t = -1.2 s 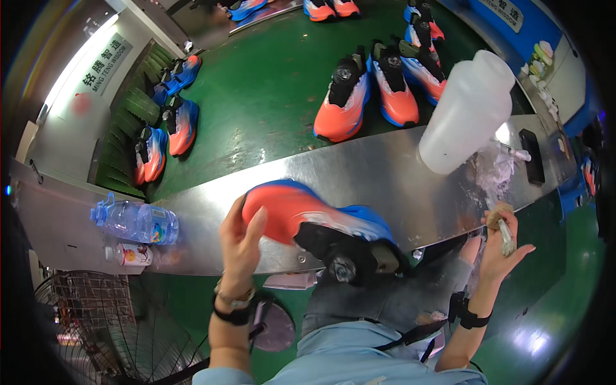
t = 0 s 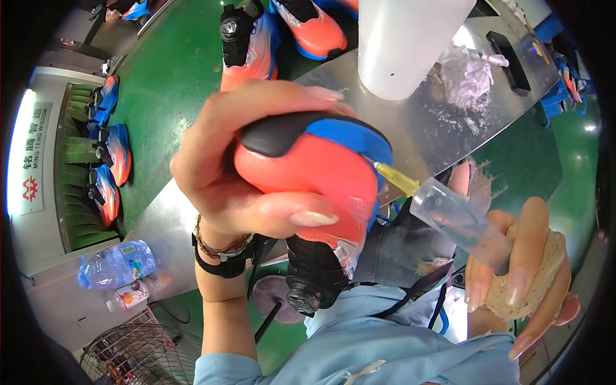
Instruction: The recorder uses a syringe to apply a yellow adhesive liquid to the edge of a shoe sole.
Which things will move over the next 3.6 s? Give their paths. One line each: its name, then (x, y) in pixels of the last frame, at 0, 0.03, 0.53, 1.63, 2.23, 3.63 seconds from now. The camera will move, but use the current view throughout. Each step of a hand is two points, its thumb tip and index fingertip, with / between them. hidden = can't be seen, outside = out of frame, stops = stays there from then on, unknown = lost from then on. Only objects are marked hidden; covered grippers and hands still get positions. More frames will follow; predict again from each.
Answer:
coral and blue sneaker with black collar: (316, 197) (317, 193) (296, 171) (276, 177) (287, 205) (343, 201)
clear syringe with yellow tip: (460, 221) (459, 221) (407, 204) (407, 220) (391, 210) (471, 262)
beige sponge block: (527, 274) (526, 275) (463, 244) (429, 236) (406, 222) (500, 299)
left hand: (333, 233)/(295, 75) (327, 220)/(291, 70) (223, 141)/(206, 61) (185, 106)/(190, 89) (245, 268)/(241, 250) (389, 242)/(402, 191)
right hand: (581, 297)/(519, 344) (578, 295)/(517, 342) (518, 283)/(472, 301) (489, 264)/(432, 278) (463, 243)/(409, 269) (503, 345)/(490, 350)

